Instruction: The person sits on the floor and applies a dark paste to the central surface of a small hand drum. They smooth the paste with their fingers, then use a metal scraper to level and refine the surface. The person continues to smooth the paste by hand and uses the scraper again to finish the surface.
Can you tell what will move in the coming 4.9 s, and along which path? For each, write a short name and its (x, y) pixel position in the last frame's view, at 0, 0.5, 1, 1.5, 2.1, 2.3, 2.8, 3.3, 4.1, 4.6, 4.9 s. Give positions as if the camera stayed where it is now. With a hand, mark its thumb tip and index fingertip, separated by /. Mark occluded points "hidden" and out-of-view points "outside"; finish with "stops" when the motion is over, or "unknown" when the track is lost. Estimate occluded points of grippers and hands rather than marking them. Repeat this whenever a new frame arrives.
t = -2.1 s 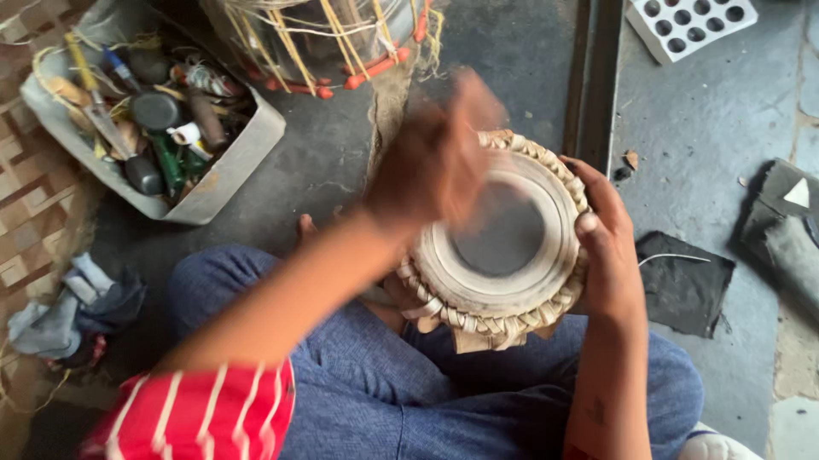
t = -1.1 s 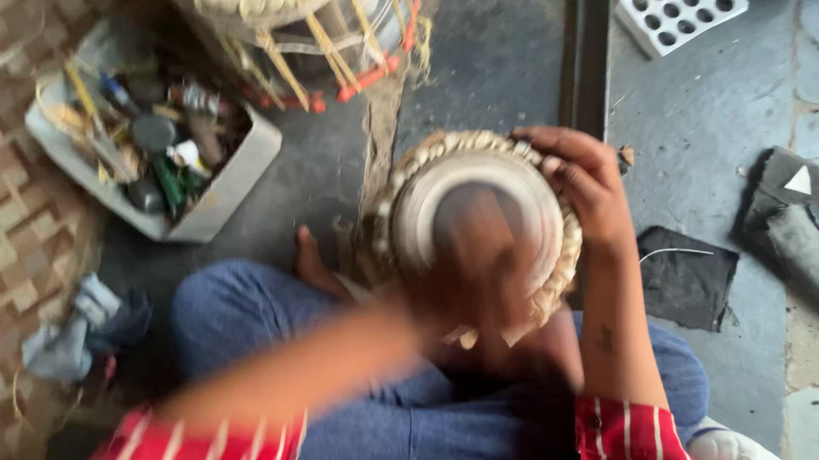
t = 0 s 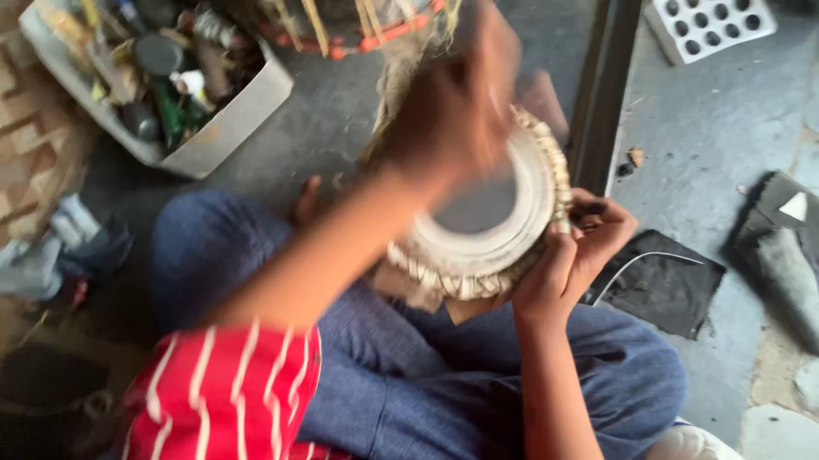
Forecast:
small tabla drum with braided rim: (473, 204) (473, 185) (476, 193) (474, 197) (486, 193) (488, 189) (481, 194) (493, 200) (487, 225) (477, 217) (476, 237)
left hand: (595, 167)/(555, 20) (625, 347)/(625, 209) (591, 304)/(575, 159) (591, 152)/outside (638, 151)/outside (665, 231)/(676, 41) (666, 231)/(662, 37) (632, 150)/outside (566, 233)/(581, 56) (490, 173)/(529, 81) (487, 147)/(495, 137)
right hand: (571, 218)/(599, 191) (565, 226)/(572, 194) (580, 219)/(619, 192) (576, 213)/(632, 184) (580, 204)/(645, 174) (582, 207)/(628, 171) (590, 193)/(642, 180) (575, 208)/(643, 189) (574, 231)/(650, 192) (488, 278)/(527, 251) (448, 261)/(447, 257)

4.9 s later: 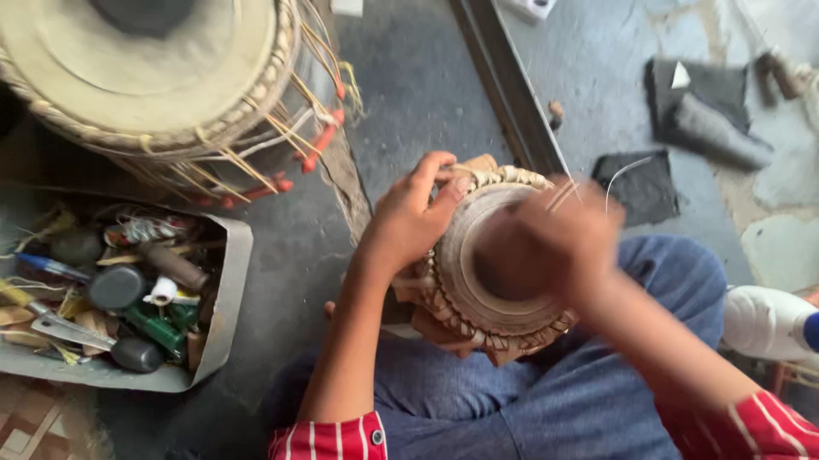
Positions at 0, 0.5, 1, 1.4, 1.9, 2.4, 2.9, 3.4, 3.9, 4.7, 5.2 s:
small tabla drum with braided rim: (504, 258) (508, 261) (509, 259) (515, 258) (516, 259) (513, 254) (495, 217) (483, 228) (471, 255) (476, 267) (474, 266)
black cloth square with dark paste: (637, 188) (637, 188) (637, 188) (637, 188) (637, 188) (637, 188) (637, 188) (637, 188) (637, 188) (637, 188) (612, 187)
left hand: (469, 186)/(462, 170) (456, 182)/(454, 176) (462, 176)/(458, 176) (462, 174)/(460, 173) (458, 173)/(457, 173) (455, 166)/(452, 165) (446, 147)/(439, 150) (547, 267)/(487, 191) (538, 272)/(471, 182) (514, 272)/(463, 194) (511, 270)/(468, 189)
right hand: (496, 291)/(495, 289) (515, 192)/(515, 175) (511, 195)/(512, 175) (469, 333)/(463, 316) (463, 344)/(457, 322) (471, 344)/(469, 319) (461, 294)/(462, 269) (520, 347)/(514, 334) (651, 214)/(649, 207) (590, 210)/(607, 191) (604, 188)/(598, 163)

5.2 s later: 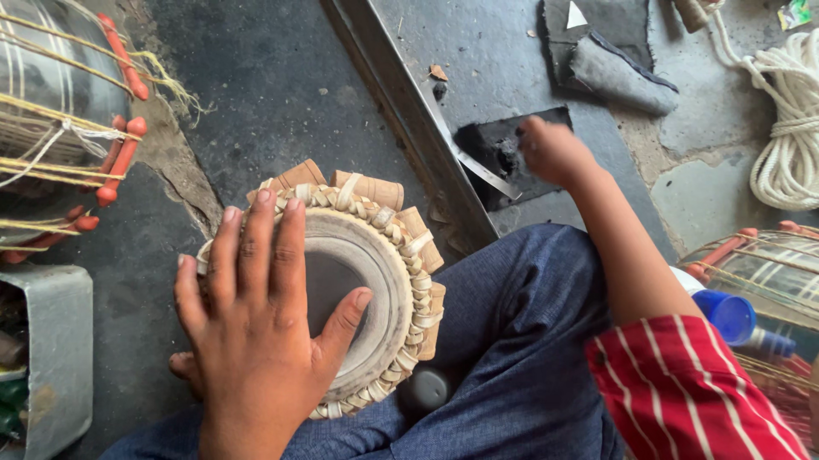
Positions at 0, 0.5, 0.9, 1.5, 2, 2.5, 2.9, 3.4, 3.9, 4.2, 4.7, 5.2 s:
thin curved metal scraper: (484, 174) (444, 103) stops
right hand: (514, 154)/(506, 126) (531, 144)/(517, 124) (518, 136)/(518, 119) (484, 173)/(466, 152) (539, 176)/(520, 124) (534, 195)/(507, 147) (527, 171)/(510, 128) (521, 210)/(490, 151) (521, 218)/(488, 139) (519, 185)/(506, 142) (520, 191)/(508, 145) (521, 219)/(504, 154)

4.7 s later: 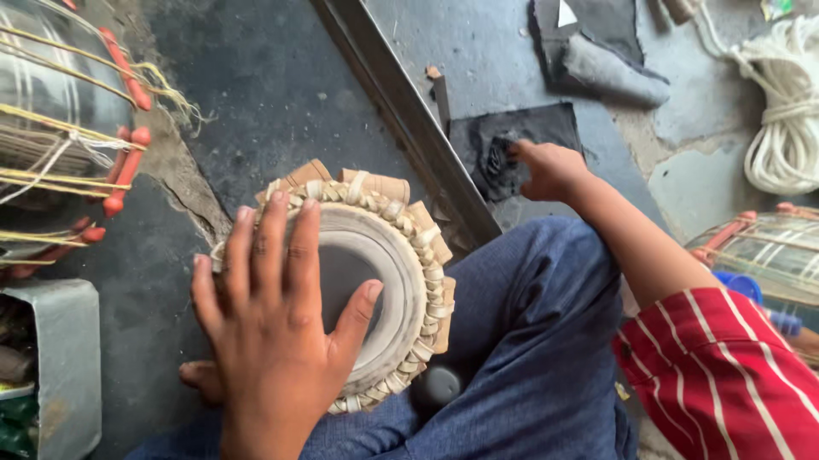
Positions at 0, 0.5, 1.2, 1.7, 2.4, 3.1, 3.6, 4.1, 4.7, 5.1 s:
small tabla drum with braided rim: (328, 294) (333, 289) (331, 288) (335, 287) (347, 291) (376, 296) stops
left hand: (376, 288)/(307, 208) (375, 280)/(308, 202) (372, 279)/(310, 202) (381, 275)/(319, 199) (360, 239)/(330, 171) (342, 195)/(343, 181) stops
right hand: (519, 188)/(505, 144) (522, 216)/(501, 153) (524, 200)/(501, 147) (510, 180)/(500, 129) (525, 163)/(505, 134) (433, 424)/(416, 311) (443, 385)/(417, 305) (473, 405)/(420, 293) (450, 443)/(410, 305) (464, 372)/(419, 300)

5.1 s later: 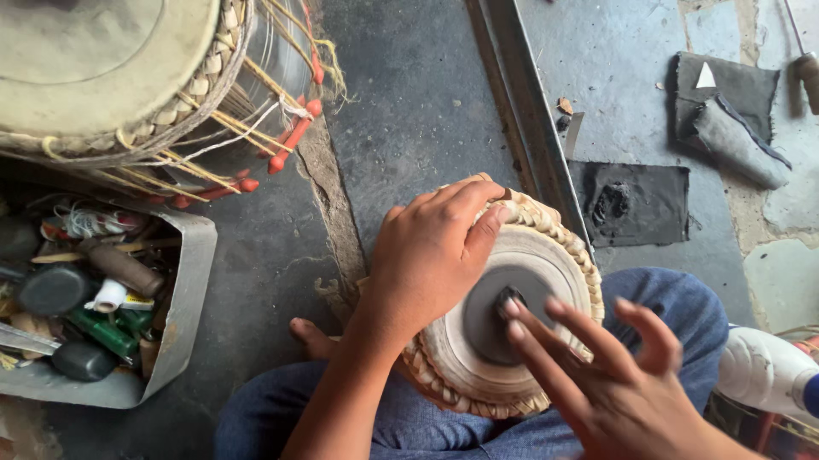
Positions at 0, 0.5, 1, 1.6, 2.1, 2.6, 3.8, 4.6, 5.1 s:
left hand: (503, 207)/(494, 192) (502, 213)/(498, 195) (498, 211)/(494, 194) (508, 212)/(498, 196) (512, 209)/(500, 191) (510, 215)/(502, 200) (507, 215)/(495, 203) (502, 218)/(491, 197) (506, 224)/(489, 205)
right hand: (554, 400)/(534, 323) (536, 385)/(522, 341) (526, 373)/(518, 346) (540, 440)/(542, 331) (561, 384)/(524, 335) (542, 366)/(530, 341) (551, 376)/(545, 317) (512, 394)/(488, 337) (533, 370)/(533, 332)

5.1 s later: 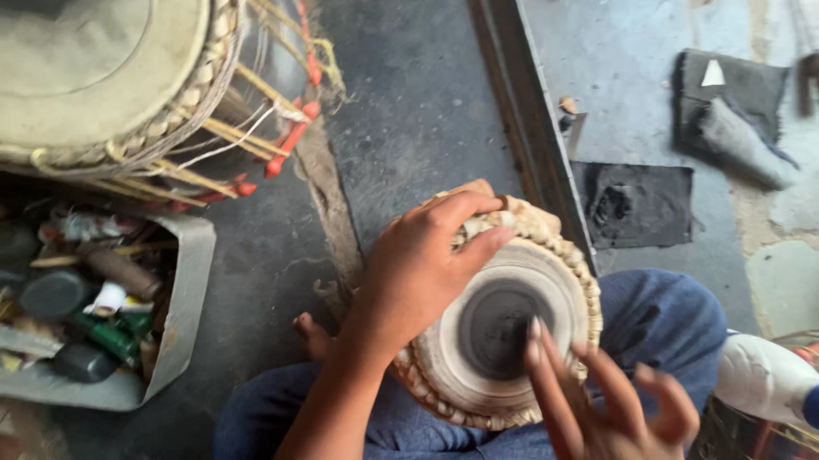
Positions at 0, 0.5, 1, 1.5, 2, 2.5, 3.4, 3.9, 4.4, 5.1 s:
right hand: (530, 376)/(531, 338) (501, 394)/(498, 358) (520, 378)/(509, 354) (502, 397)/(485, 358) (522, 369)/(520, 344) (505, 391)/(486, 351) (510, 382)/(497, 365) (523, 369)/(514, 344) (502, 383)/(502, 360) (492, 383)/(496, 359)

